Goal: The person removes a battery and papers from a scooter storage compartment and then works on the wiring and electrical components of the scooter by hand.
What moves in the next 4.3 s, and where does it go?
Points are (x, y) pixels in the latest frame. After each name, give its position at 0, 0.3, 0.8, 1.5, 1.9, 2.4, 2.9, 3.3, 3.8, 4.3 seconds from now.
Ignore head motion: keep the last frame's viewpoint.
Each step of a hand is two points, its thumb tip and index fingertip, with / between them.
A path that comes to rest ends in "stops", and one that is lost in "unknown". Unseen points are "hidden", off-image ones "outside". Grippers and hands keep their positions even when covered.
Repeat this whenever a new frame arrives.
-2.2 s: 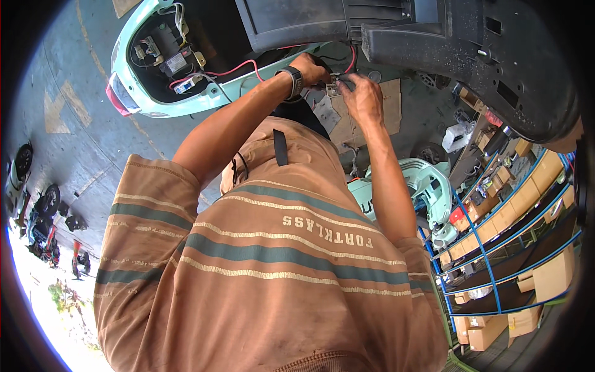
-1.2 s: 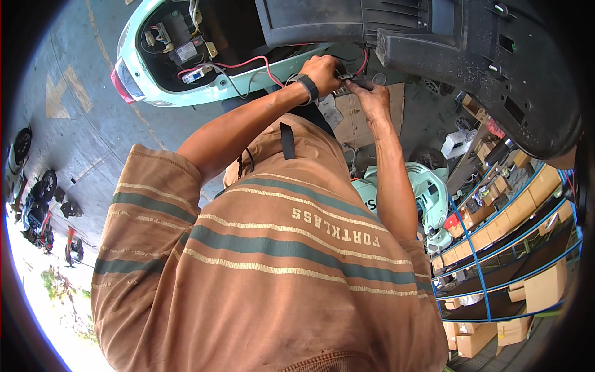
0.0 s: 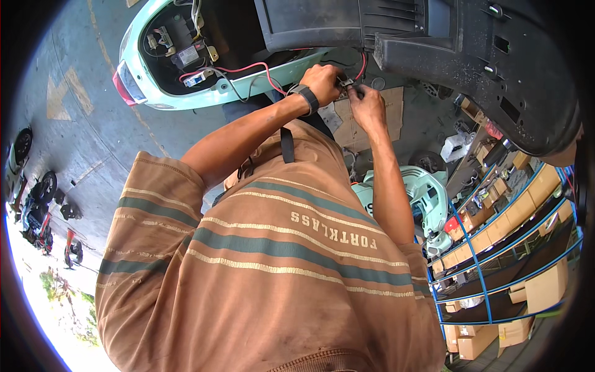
white terminal block: (344, 86) (346, 86) (347, 86) (346, 87) (335, 80) (326, 74) (328, 81) (340, 84) (348, 87) (345, 86)
red wire: (265, 64) (266, 65) (265, 65) (266, 69) (256, 55) hidden hidden hidden (314, 81) (309, 77)
dark gray wire: (244, 100) (245, 101) (244, 101) (245, 101) (257, 94) (274, 84) (283, 97) (290, 87) (301, 88) (295, 87)
left hand: (339, 87)/(341, 78) (340, 87)/(342, 78) (341, 88)/(342, 78) (339, 89)/(342, 79) (328, 75)/(331, 68) (322, 69)/(320, 66) (326, 75)/(318, 70) (336, 74)/(334, 74) (341, 79)/(337, 80) (337, 79)/(332, 77)
right hand: (350, 87)/(354, 91) (350, 87)/(355, 90) (350, 88)/(354, 93) (351, 93)/(357, 89) (385, 126)/(385, 124) (336, 139)/(334, 132) (348, 88)/(339, 89) (355, 74)/(344, 76) (363, 81)/(348, 85) (362, 78)/(346, 81)

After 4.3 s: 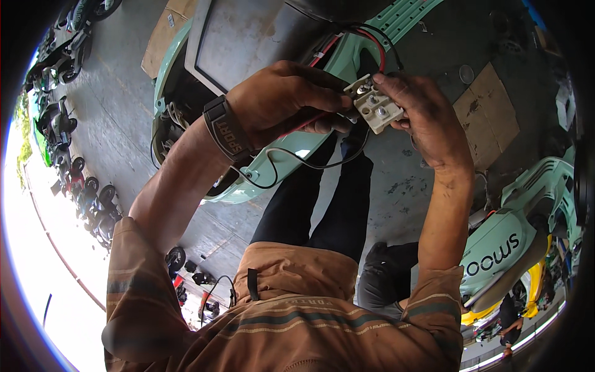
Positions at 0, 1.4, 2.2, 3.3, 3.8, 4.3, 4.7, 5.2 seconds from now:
white terminal block: (375, 103) (355, 110) (356, 113) (358, 115) (357, 116) (360, 114) (356, 114) (364, 115)
red wire: (302, 126) (313, 121) hidden hidden hidden hidden hidden (297, 125)
dark gray wire: (288, 153) (297, 161) (295, 160) (294, 159) (294, 160) (295, 159) (294, 158) (293, 154)
left hand: (345, 102)/(347, 101) (346, 105)/(346, 100) (345, 105)/(345, 105) (348, 104)/(346, 105) (350, 106)/(347, 106) (350, 106)/(349, 105) (345, 105)/(345, 103) (330, 107)/(335, 103)
right hand: (388, 72)/(378, 93) (371, 91)/(370, 79) (374, 93)/(367, 81) (380, 96)/(368, 80) (377, 92)/(366, 79) (379, 90)/(369, 80) (375, 88)/(367, 75) (350, 99)/(348, 82)

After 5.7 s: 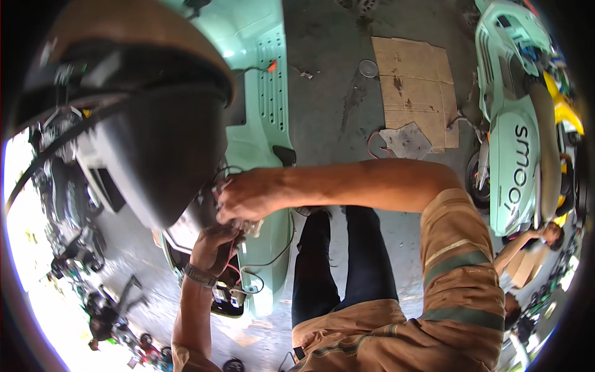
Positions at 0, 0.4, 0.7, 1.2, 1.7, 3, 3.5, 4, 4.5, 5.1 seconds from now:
white terminal block: (247, 226) hidden hidden hidden hidden (262, 192) (264, 191) (262, 198) (260, 193) (255, 194)
black cable with white plug: hidden hidden hidden hidden hidden (335, 170) (315, 120) (318, 118) hidden hidden
red wire: (230, 260) hidden hidden hidden hidden (241, 257) stops
dark gray wire: (256, 265) (275, 251) (229, 230) (254, 234) (246, 209) (250, 278) (251, 272) (249, 274) (253, 272) (264, 267)
left hand: (233, 231)/(235, 226) (225, 248)/(220, 234) (208, 284)/(198, 273) (241, 279)/(227, 274) (226, 271)/(206, 253) (285, 220)/(293, 215) (277, 200)/(283, 200) (273, 202)/(280, 200) (269, 197)/(277, 194) (261, 196)/(268, 192)
right hand: (235, 217)/(234, 211) (266, 156)/(260, 145) (328, 88)/(329, 88) (317, 83)/(316, 80) (351, 129)/(353, 132) (324, 149)/(328, 163) (317, 109)/(320, 116) (319, 123)/(325, 122) (238, 176)/(244, 174) (248, 179)/(252, 182)

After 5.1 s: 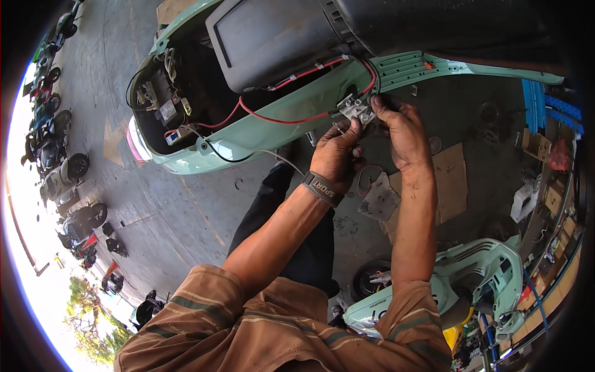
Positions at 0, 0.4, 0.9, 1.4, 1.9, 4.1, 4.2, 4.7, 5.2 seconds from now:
dark gray wire: (259, 152) (260, 148) (253, 145) (242, 139) (244, 138) (254, 140) stops
left hand: (355, 118)/(356, 122) (355, 125)/(352, 125) (353, 126)/(352, 122) (346, 131)/(342, 130) (347, 127)/(339, 125) (354, 130)/(354, 125) (355, 131)/(354, 126) (356, 131)/(354, 125) (355, 130)/(351, 121)
right hand: (374, 100)/(366, 102) (373, 99)/(372, 106) (365, 101)/(365, 111) (360, 102)/(362, 112) (360, 100)/(365, 109) (369, 122)/(361, 111) (371, 123)/(363, 111) (371, 126)/(363, 111) (373, 121)/(365, 110)

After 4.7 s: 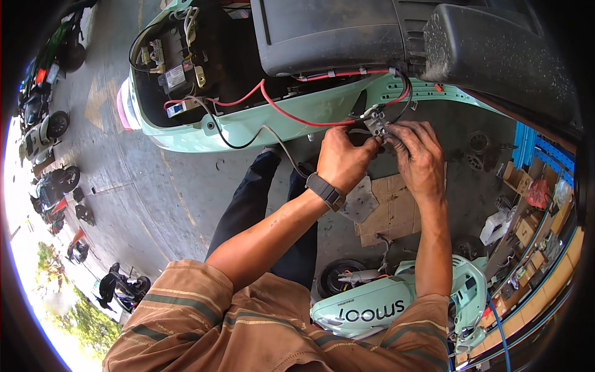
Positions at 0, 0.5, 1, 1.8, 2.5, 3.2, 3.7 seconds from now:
dark gray wire: (265, 126) (264, 126) (264, 124) (263, 124) (261, 123) (260, 115) (154, 104)
left hand: (377, 142)/(374, 135) (376, 140)/(371, 130) (374, 140)/(370, 132) (372, 139)/(368, 130) (374, 140)/(370, 132) (367, 138)/(367, 124) (108, 176)/(118, 182)
right hand: (393, 140)/(391, 126) (397, 136)/(393, 125) (396, 136)/(395, 123) (398, 135)/(393, 122) (397, 131)/(389, 119) (390, 129)/(388, 113) (347, 190)/(370, 191)

